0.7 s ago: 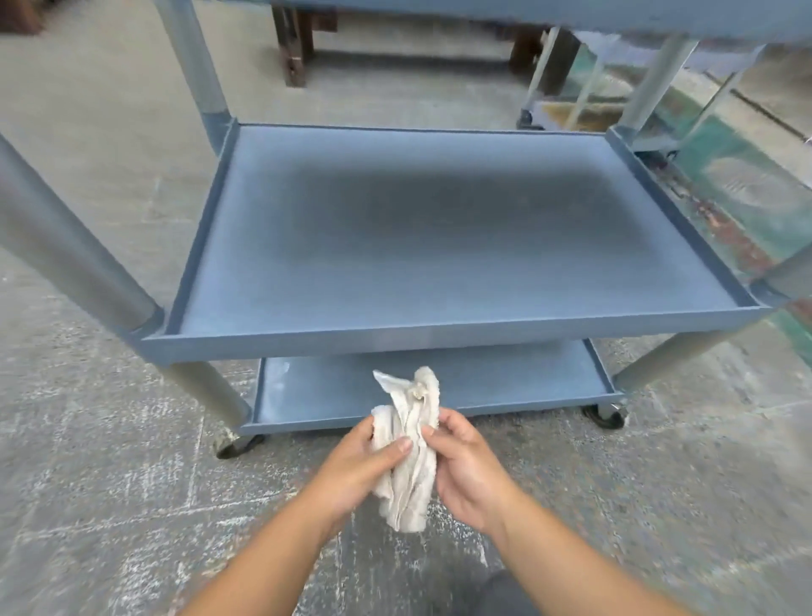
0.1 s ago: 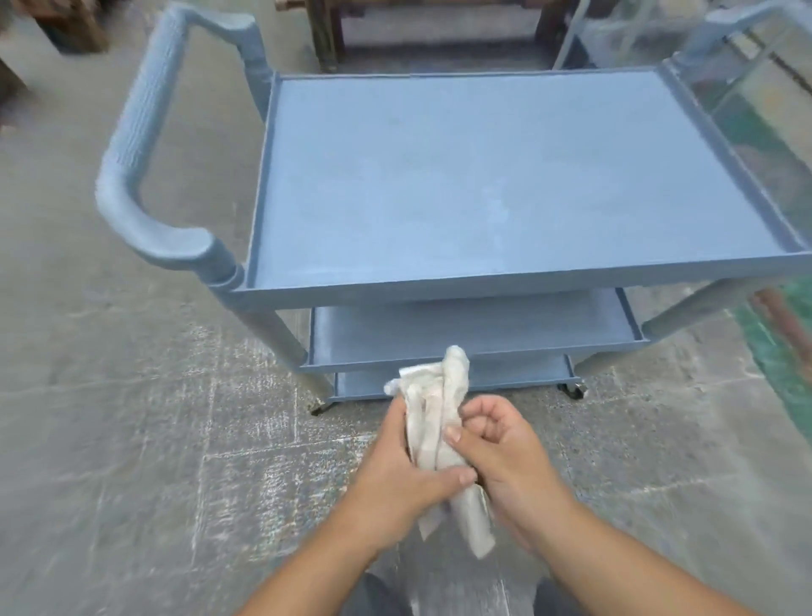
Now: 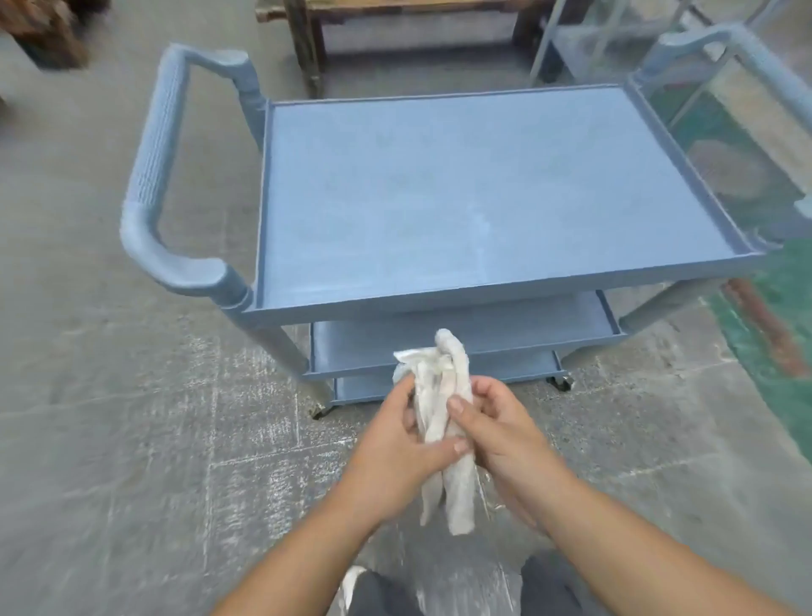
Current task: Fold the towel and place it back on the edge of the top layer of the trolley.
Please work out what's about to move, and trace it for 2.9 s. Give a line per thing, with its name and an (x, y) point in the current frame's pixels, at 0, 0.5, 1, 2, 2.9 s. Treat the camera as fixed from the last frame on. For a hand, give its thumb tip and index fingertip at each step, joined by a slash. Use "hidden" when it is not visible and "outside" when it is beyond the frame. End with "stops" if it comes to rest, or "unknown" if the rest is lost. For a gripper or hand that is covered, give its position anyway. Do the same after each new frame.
white towel: (443, 422) (582, 264) (767, 142) outside outside
left hand: (467, 448)/(447, 380) (515, 239)/(517, 198) (749, 103)/(713, 56) outside outside/(811, 75)
right hand: (440, 410)/(446, 392) (636, 250)/(619, 205) outside outside (810, 144)/outside

